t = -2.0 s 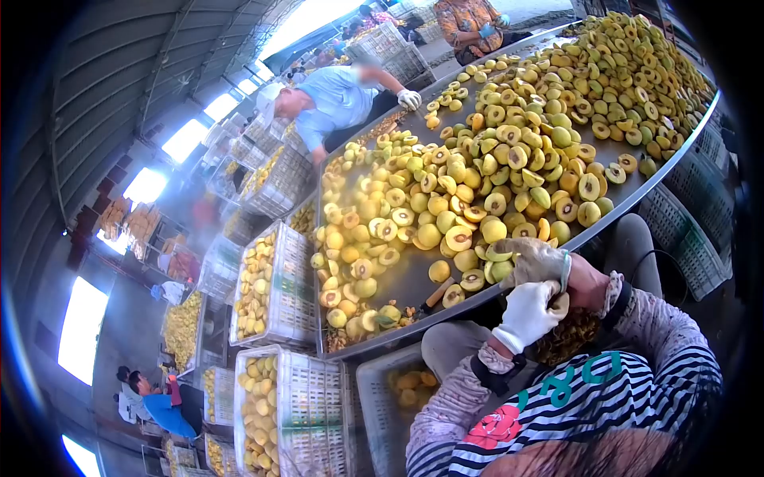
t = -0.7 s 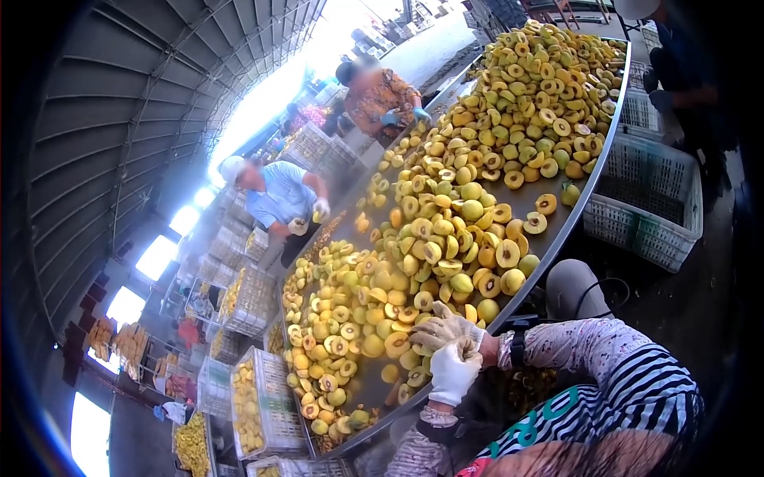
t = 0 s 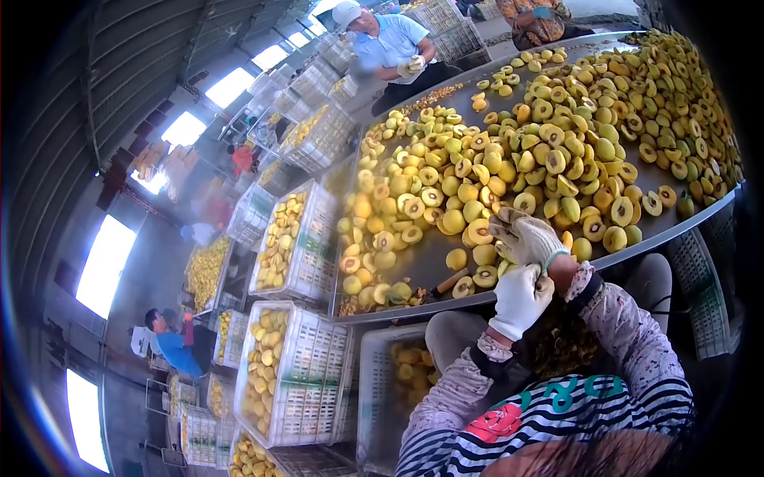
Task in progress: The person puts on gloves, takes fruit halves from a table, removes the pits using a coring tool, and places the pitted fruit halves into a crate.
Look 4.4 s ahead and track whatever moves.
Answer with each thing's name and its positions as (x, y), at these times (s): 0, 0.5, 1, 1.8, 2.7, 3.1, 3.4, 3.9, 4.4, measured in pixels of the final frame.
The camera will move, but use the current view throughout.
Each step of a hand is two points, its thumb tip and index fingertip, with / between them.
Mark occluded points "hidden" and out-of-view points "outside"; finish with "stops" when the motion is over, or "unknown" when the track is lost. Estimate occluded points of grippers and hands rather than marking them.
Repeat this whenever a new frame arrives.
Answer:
left hand: (544, 277)/(536, 281) (541, 288)/(533, 296) (528, 262)/(519, 239) (482, 260)/(484, 252) (580, 323)/(599, 305) (567, 350)/(601, 334) (571, 359)/(591, 349) (478, 264)/(485, 252) (503, 254)/(500, 240)
right hand: (503, 238)/(496, 221) (482, 211)/(452, 230) (488, 227)/(490, 221) (525, 166)/(507, 202) (475, 407)/(478, 391) (485, 332)/(492, 326) (504, 275)/(496, 292) (524, 349)/(516, 335) (518, 367)/(510, 370)

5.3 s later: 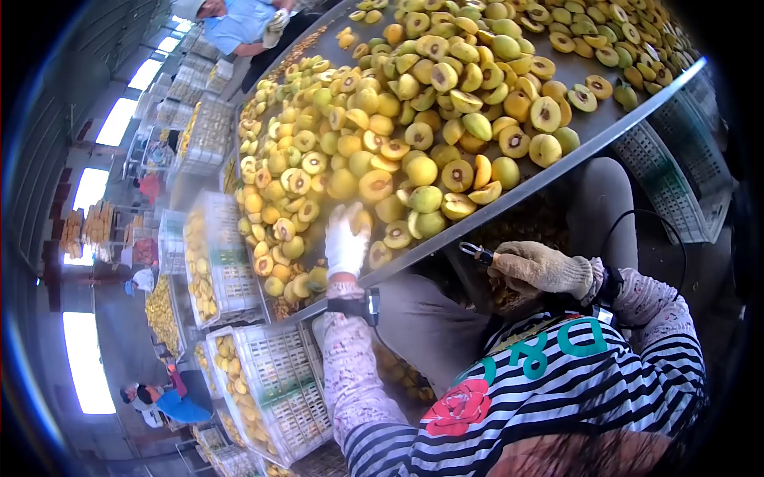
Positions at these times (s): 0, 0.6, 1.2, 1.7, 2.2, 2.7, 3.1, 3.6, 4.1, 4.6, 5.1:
wooden-handled coring tool: (483, 255) (460, 240) (477, 267) (470, 261) (475, 274) (460, 307) (475, 311) (495, 273) (469, 269) (495, 228) (485, 254)
orange-yellow peach half: (361, 222) (434, 277) (450, 261) (446, 248) (455, 258) (468, 311) (448, 317) (429, 323) hidden hidden hidden
yellow peach half: (380, 254) (380, 254) (380, 254) (380, 254) (380, 254) (380, 254) (380, 254) (380, 254) (378, 246) (486, 256) (475, 275)
left hand: (366, 226)/(356, 210) (402, 258)/(438, 245) (412, 248)/(446, 234) (415, 224)/(433, 211) (426, 238)/(454, 228) (455, 295)/(479, 300) (472, 322)/(491, 349) (404, 308)/(424, 311) (390, 252)/(377, 239) (496, 279)/(475, 231) (481, 275)/(467, 261)
right hand: (495, 264)/(493, 272) (486, 245)/(485, 242) (473, 280)/(475, 278) (461, 274)/(457, 278) (470, 279)/(484, 301) (493, 332)/(506, 364) (516, 340)/(528, 375) (490, 305)/(495, 333) (464, 295)/(481, 316) (489, 250)/(487, 252) (492, 292)/(492, 284)

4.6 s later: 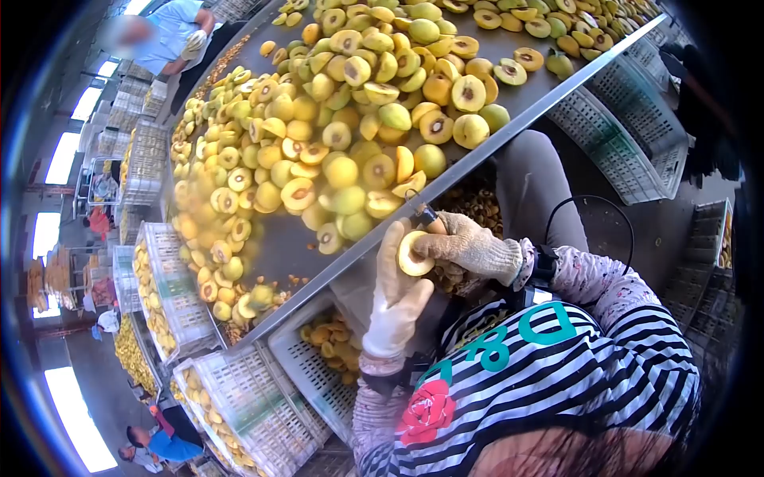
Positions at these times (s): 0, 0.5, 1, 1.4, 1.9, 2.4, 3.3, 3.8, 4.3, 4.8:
wooden-handled coring tool: (429, 218) (422, 255) (411, 279) (416, 270) (419, 276) (408, 281) (413, 260) (393, 299) (393, 279) (396, 282)
yellow peach half: (414, 253) (409, 272) (387, 275) (394, 263) (404, 256) (399, 265) hidden hidden hidden hidden
yellow-green peach half: (330, 237) (330, 237) (330, 237) (330, 237) (330, 237) (330, 237) (330, 238) (360, 269) (373, 264) (379, 263)
left hand: (427, 276)/(398, 228) (415, 272)/(398, 259) (348, 267)/(371, 254) (359, 247)/(378, 230) (371, 246)/(389, 223) (392, 247)/(411, 231) (330, 237)/(317, 243) (333, 267)/(345, 260) (332, 259)/(348, 235) (349, 258)/(362, 233)
right hand: (415, 246)/(416, 247) (426, 289)/(426, 280) (408, 296)/(415, 290) (411, 290)/(413, 289) (417, 294)/(421, 303) (412, 285)/(430, 311) (418, 263)/(430, 293) (394, 311)/(416, 321) (391, 299)/(395, 287) (397, 300)/(400, 305)

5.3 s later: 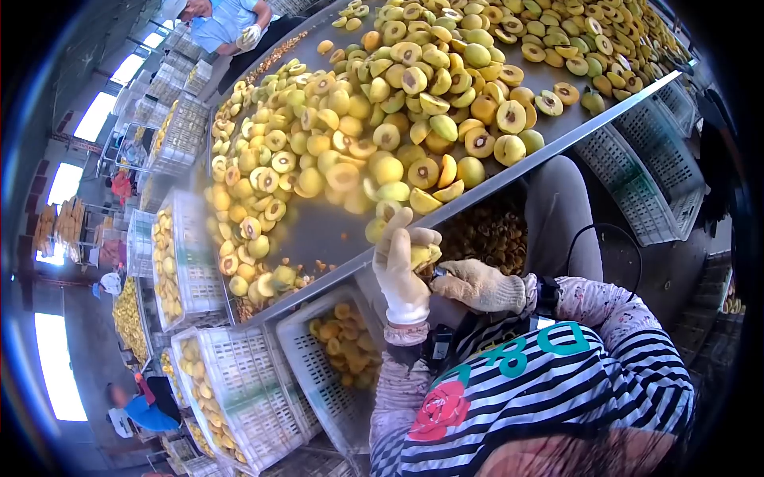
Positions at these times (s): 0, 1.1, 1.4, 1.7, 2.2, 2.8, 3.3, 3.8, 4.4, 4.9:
wooden-handled coring tool: (437, 274) (461, 268) (450, 260) (456, 239) (438, 270) (456, 236) (457, 230) (447, 260) (450, 264) (443, 279)
yellow-green peach half: (421, 255) (428, 250) (346, 295) hidden hidden hidden hidden hidden hidden hidden
greenish peach half: (376, 230) (376, 230) (376, 230) (379, 221) (397, 270) (440, 237) (432, 245) (423, 253) (437, 246) (433, 260)
left hand: (401, 233)/(408, 211) (405, 226)/(415, 225) (356, 279)/(351, 274) (391, 220)/(369, 214) (363, 259)/(391, 239) (413, 237)/(421, 211) (445, 240)/(441, 223) (393, 237)/(419, 231) (428, 235)/(440, 233) (417, 238)/(429, 225)
right hand: (436, 286)/(438, 291) (474, 254)/(488, 296) (451, 252)/(453, 279) (454, 242)/(456, 268) (435, 287)/(442, 288) (451, 246)/(453, 260) (452, 246)/(453, 258) (447, 268)/(446, 271) (448, 278)/(448, 281) (441, 292)/(451, 304)

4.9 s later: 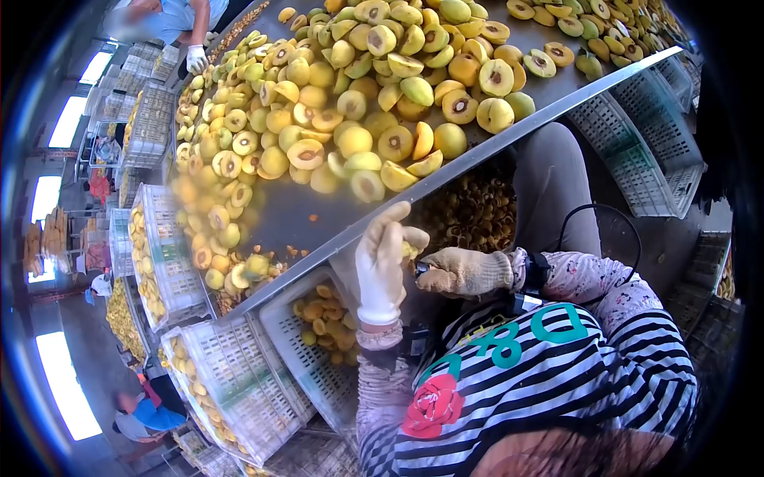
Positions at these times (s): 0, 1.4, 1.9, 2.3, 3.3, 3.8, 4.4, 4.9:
wooden-handled coring tool: (421, 268) (426, 246) (437, 279) (455, 287) (441, 216) (406, 253) (413, 241) (428, 245)
greenish peach half: (408, 250) (357, 303) (408, 272) (455, 267) hidden hidden hidden hidden
yellow-green peach half: (366, 186) (366, 186) (366, 186) (366, 186) (370, 178) (365, 234) (392, 228) (412, 224)
left hand: (388, 225)/(403, 208) (328, 279)/(337, 252) (369, 253)/(380, 228) (430, 242)/(458, 227) (376, 181)/(354, 167) (348, 220)/(344, 217) (362, 211)/(368, 192) (389, 199)/(403, 184)
right hand: (419, 284)/(432, 294) (434, 257)/(443, 279) (443, 288)/(444, 300) (461, 291)/(483, 314) (443, 231)/(447, 245) (410, 267)/(420, 276) (404, 254)/(403, 255) (423, 259)/(425, 272)

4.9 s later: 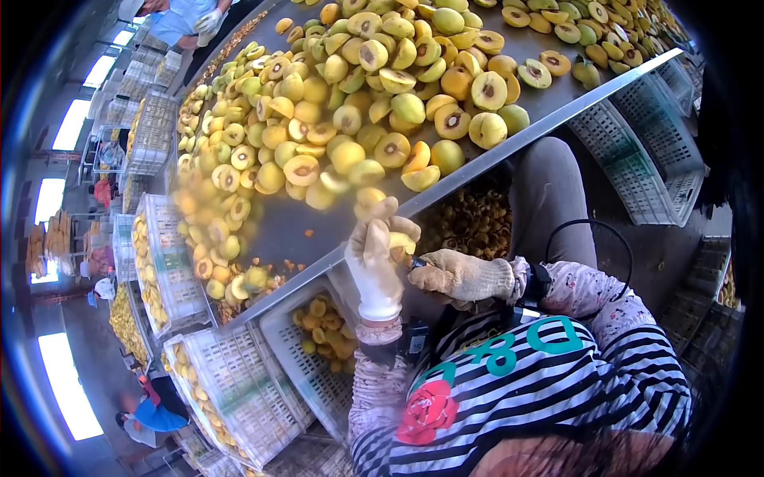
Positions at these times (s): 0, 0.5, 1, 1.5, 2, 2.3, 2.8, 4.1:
wooden-handled coring tool: (417, 264) (414, 269) (421, 274) (431, 236) (439, 245) (433, 239) (415, 235) (427, 252)
yellow-green peach half: (400, 244) (400, 249) (373, 260) hidden hidden hidden hidden hidden
yellow peach half: (370, 200) (370, 200) (370, 200) (374, 201) (417, 230) (385, 246) hidden hidden
left hand: (376, 221)/(392, 205) (384, 231)/(396, 205) (350, 239)/(357, 212) (376, 201)/(354, 208) (391, 217)/(402, 193) (344, 234)/(369, 209) (242, 253)/(232, 245) (389, 214)/(412, 212)
right hand: (410, 278)/(415, 289) (408, 278)/(426, 293) (432, 262)/(452, 299) (429, 249)/(446, 272) (435, 256)/(438, 271) (428, 254)/(422, 253) (414, 250)/(428, 261) (421, 267)/(425, 275)

